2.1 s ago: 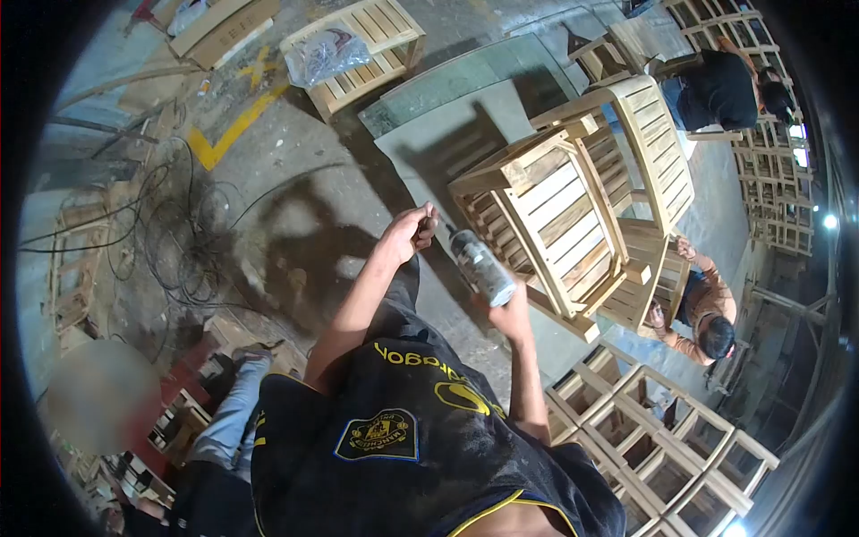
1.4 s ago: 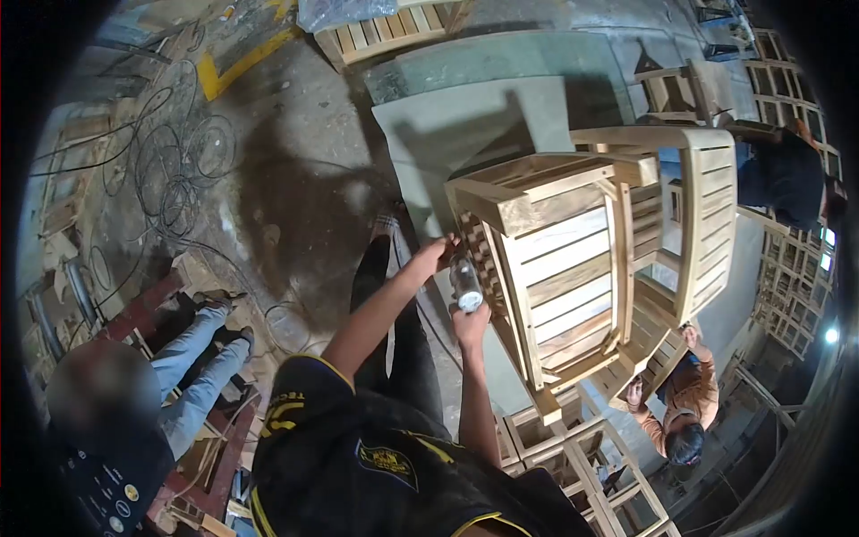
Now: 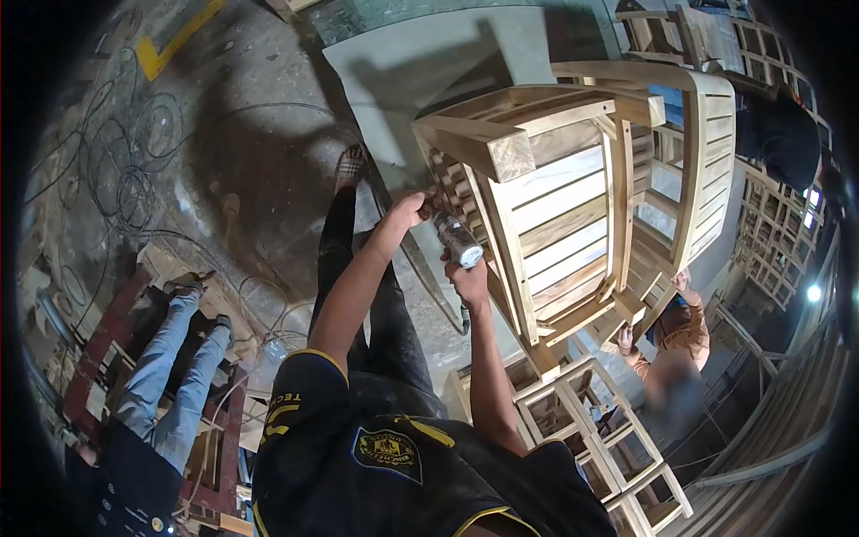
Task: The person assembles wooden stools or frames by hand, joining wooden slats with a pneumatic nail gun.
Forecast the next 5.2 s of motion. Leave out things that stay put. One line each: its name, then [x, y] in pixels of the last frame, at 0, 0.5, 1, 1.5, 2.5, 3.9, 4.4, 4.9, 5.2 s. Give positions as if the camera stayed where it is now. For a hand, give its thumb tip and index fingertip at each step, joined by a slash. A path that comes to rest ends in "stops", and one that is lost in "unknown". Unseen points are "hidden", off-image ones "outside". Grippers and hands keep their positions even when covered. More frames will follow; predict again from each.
silver pneumatic driver gun: [458, 242] [467, 252] [471, 244] [468, 233] [487, 303] [451, 321] [480, 334] [501, 341] [502, 340]
slatted wooden stool with shelf: [540, 226] [540, 226] [540, 226] [540, 226] [540, 226] [540, 226] [540, 217] [518, 202] [530, 200]
left hand: [429, 187]/[435, 191] [455, 202]/[456, 208] [461, 202]/[461, 215] [449, 212]/[444, 213] [489, 253]/[490, 261] [494, 74]/[512, 73] [667, 204]/[659, 185] [631, 180]/[635, 168] [642, 193]/[640, 173]
right hand: [451, 266]/[448, 254] [460, 273]/[459, 269] [463, 260]/[464, 252] [461, 248]/[460, 240] [473, 305]/[477, 296] [433, 321]/[436, 318] [480, 316]/[478, 317] [515, 322]/[517, 316] [516, 322]/[519, 313]

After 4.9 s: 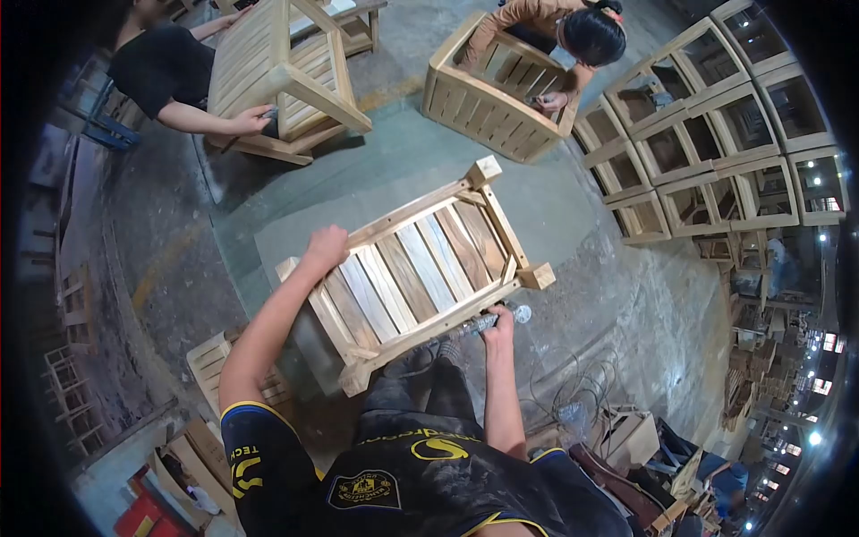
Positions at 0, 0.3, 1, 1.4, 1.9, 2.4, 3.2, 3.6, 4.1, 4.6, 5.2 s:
silver pneumatic driver gun: [507, 315] [509, 311] [480, 209] [473, 198] [578, 316] [451, 445] [352, 330] [355, 301] [363, 274] [359, 266] [361, 321]
slatted wooden stool with shelf: [409, 275] [405, 271] [397, 292] [412, 288] [424, 285] stops
left hand: [346, 253]/[337, 243] [348, 257]/[336, 256] [372, 358]/[360, 366] [413, 362]/[405, 379] [371, 393]/[377, 399] [349, 379]/[343, 384] [352, 304]/[353, 311] [352, 276]/[356, 281] [359, 255]/[362, 255] [346, 296]/[348, 300] [360, 299]/[360, 306]
right hand: [491, 305]/[490, 297] [492, 302]/[489, 293] [469, 228]/[470, 226] [471, 222]/[467, 218] [576, 331]/[572, 327] [447, 452]/[450, 448] [350, 350]/[354, 342] [354, 316]/[360, 312] [360, 288]/[369, 284] [351, 281]/[355, 279] [357, 339]/[356, 333]

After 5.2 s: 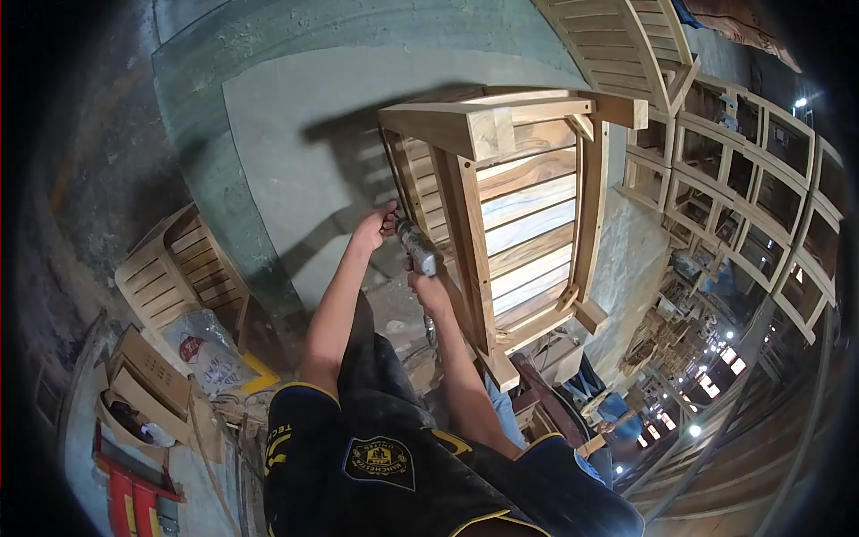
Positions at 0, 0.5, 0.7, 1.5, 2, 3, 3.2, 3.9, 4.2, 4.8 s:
silver pneumatic driver gun: [417, 248] [434, 255] [432, 240] [431, 233] [434, 228] [432, 225] [434, 228] [442, 298] [445, 289] [437, 290]
left hand: [394, 202]/[394, 211] [423, 211]/[416, 222] [424, 203]/[421, 214] [406, 236]/[405, 235] [389, 244]/[391, 245] [394, 226]/[393, 237] [400, 213]/[400, 226] [432, 260]/[434, 268] [436, 271]/[438, 271] [320, 279]/[317, 276]
right hand: [410, 276]/[407, 264] [423, 284]/[423, 275] [423, 274]/[427, 266] [423, 262]/[428, 260] [423, 256]/[423, 250] [418, 248]/[422, 240] [415, 247]/[420, 242] [425, 303]/[426, 303] [427, 291]/[429, 288] [433, 268]/[424, 276]

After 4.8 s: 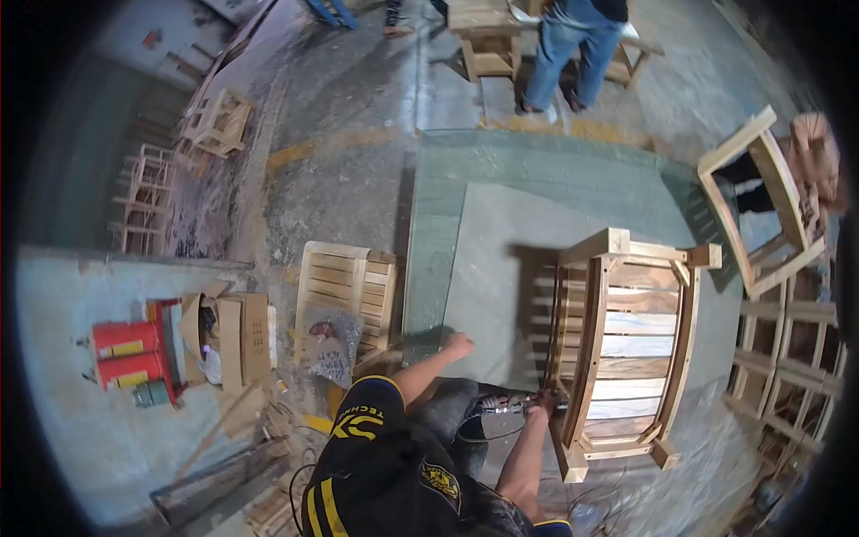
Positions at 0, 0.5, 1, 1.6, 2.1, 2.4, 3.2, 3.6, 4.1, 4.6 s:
silver pneumatic driver gun: [548, 401] [538, 393] [487, 426] [468, 366] [471, 324] [484, 330] stops
slatted wooden stool with shelf: [625, 342] [625, 342] [625, 342] [625, 342] [625, 342] [625, 342] [625, 342] [625, 342] [623, 344] [630, 362]
left hand: [471, 344]/[468, 343] [369, 409]/[370, 411] [314, 377]/[317, 379] [320, 395]/[327, 399] [397, 495]/[401, 490] [396, 479]/[400, 475] [343, 444]/[342, 442] [265, 411]/[268, 408] outside/[466, 535] [529, 493]/[514, 471]
right hand: [552, 387]/[542, 390] [543, 386]/[541, 388] [462, 422]/[460, 427] [436, 371]/[439, 374] [459, 335]/[457, 337] [476, 359]/[479, 357] [492, 406]/[496, 402] [539, 467]/[539, 461] [652, 449]/[630, 432] [652, 463]/[623, 454]

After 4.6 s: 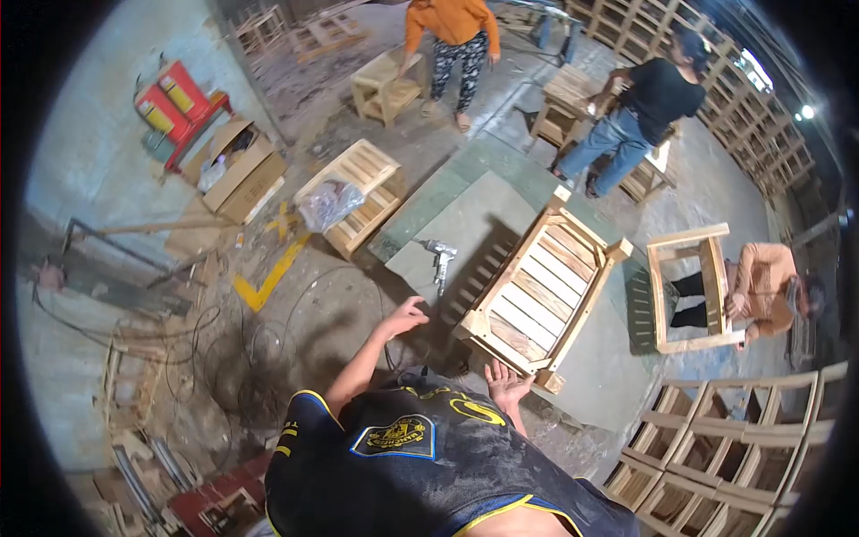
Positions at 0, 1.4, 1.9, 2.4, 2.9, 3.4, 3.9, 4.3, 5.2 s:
slatted wooden stool with shelf: [540, 295] [587, 256] [582, 285] [597, 325] [585, 304] [569, 267] [549, 261] [549, 291] [554, 304]
left hand: [427, 321]/[423, 303] [588, 162]/[591, 164] [611, 176]/[609, 182] [548, 229]/[553, 238] [510, 219]/[517, 229] [611, 198]/[593, 216] [585, 170]/[568, 172] [536, 197]/[526, 206] [564, 196]/[552, 195]
right hand: [536, 371]/[510, 359] [562, 302]/[559, 302] [604, 345]/[605, 343] [654, 357]/[652, 363] [650, 309]/[660, 324] [641, 245]/[645, 242] [614, 326]/[600, 315] [641, 315]/[625, 319] [628, 338]/[615, 354]

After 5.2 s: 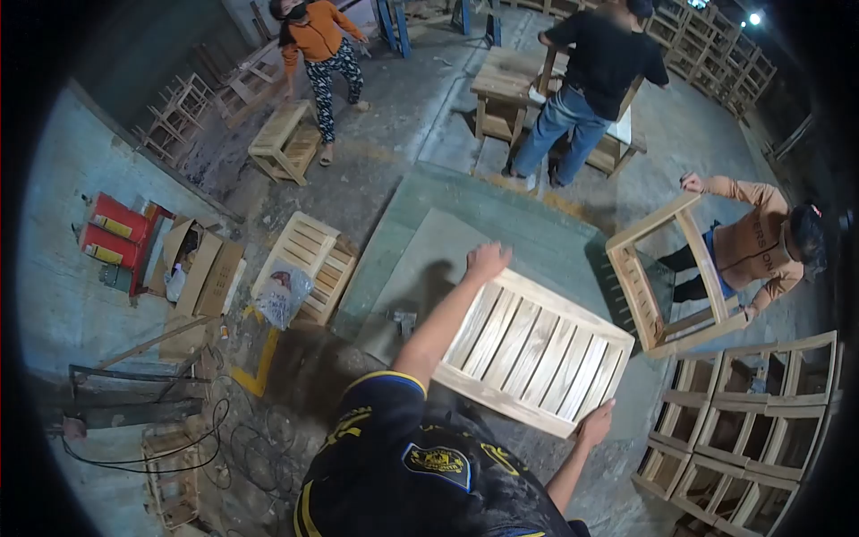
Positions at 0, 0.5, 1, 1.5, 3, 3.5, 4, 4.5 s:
slatted wooden stool with shelf: [533, 353] [530, 351] [531, 347] [536, 346] [533, 260] [552, 198] stops
left hand: [510, 252]/[497, 251] [509, 251]/[496, 255] [467, 333]/[457, 312] [466, 342]/[450, 319] [465, 194]/[464, 199] [497, 159]/[479, 157] [502, 150]/[484, 147] [466, 369]/[459, 367]
right hand: [613, 400]/[603, 411] [612, 410]/[601, 422] [635, 317]/[641, 325] [627, 329]/[640, 332] [621, 287]/[611, 282] [621, 232]/[624, 244] [628, 218]/[639, 230] [489, 466]/[485, 469]

